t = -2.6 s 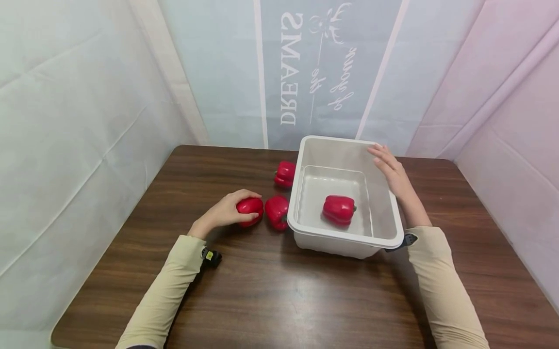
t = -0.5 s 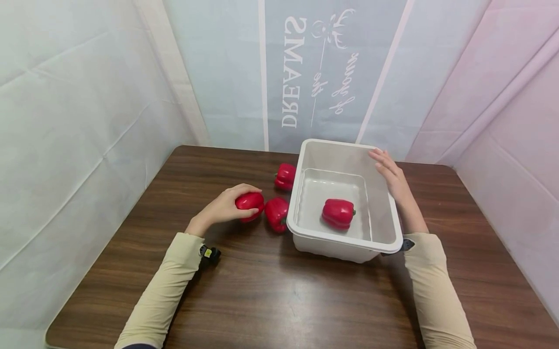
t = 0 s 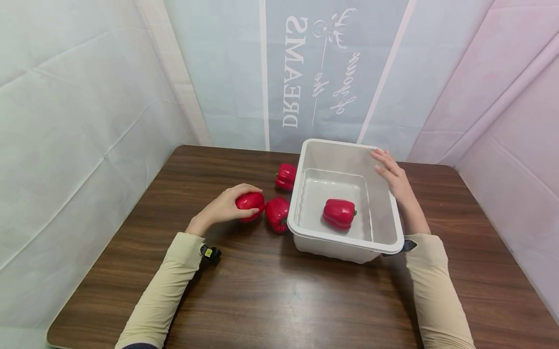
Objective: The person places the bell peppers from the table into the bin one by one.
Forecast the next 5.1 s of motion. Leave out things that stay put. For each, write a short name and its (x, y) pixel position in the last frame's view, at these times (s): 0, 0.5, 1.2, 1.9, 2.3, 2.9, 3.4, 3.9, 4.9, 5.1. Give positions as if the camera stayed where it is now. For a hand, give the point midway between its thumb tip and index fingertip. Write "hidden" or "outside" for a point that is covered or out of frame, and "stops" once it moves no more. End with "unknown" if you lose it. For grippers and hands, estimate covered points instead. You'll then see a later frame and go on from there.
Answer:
red bell pepper: (250, 206) (250, 204) (253, 200) (254, 196) (254, 194) (255, 192) (255, 191) (255, 189) stops
left hand: (261, 203) (262, 202) (265, 198) (266, 194) (267, 191) (267, 189) (267, 187) (268, 186) (268, 182) (269, 181)

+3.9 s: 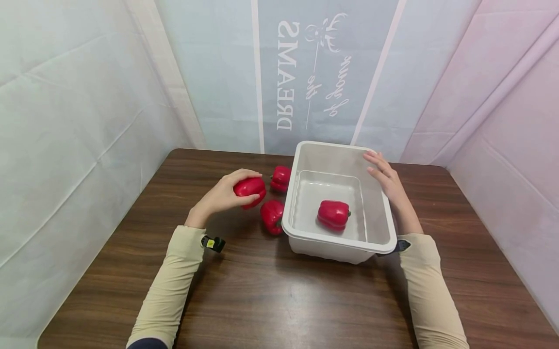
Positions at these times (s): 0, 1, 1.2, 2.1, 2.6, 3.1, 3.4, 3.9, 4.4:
red bell pepper: (250, 191) (250, 188) (251, 187) (254, 186) (255, 184) stops
left hand: (262, 188) (262, 184) (263, 184) (266, 182) (267, 181) stops

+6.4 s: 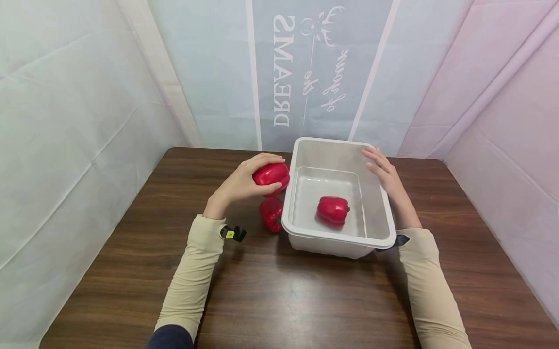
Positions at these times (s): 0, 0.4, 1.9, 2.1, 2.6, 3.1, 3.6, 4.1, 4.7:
red bell pepper: (272, 178) (274, 177) (287, 175) (289, 175) (295, 176) (298, 176) (300, 176) (304, 175) (308, 176)
left hand: (286, 174) (289, 173) (301, 171) (304, 171) (309, 172) (311, 173) (314, 172) (318, 172) (323, 174)

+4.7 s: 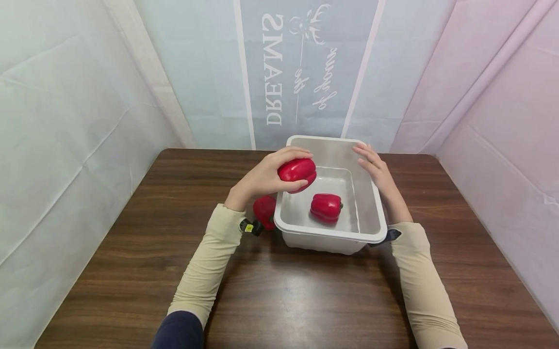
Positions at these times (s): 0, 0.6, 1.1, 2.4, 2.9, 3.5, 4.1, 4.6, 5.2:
red bell pepper: (297, 174) (302, 178) (304, 181) (307, 184) (308, 184) (318, 221) stops
left hand: (312, 171) (317, 175) (319, 178) (322, 182) (324, 184) (322, 181) (314, 178) (308, 179) (303, 178)

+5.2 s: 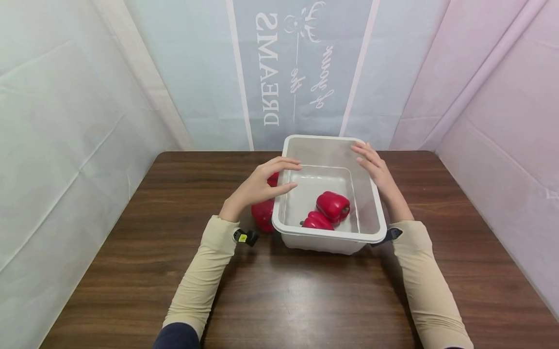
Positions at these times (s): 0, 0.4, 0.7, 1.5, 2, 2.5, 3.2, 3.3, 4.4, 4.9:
left hand: (301, 179) (297, 180) (294, 180) (284, 184) (283, 185) (281, 186) (277, 191) (276, 193) (277, 200) (278, 203)

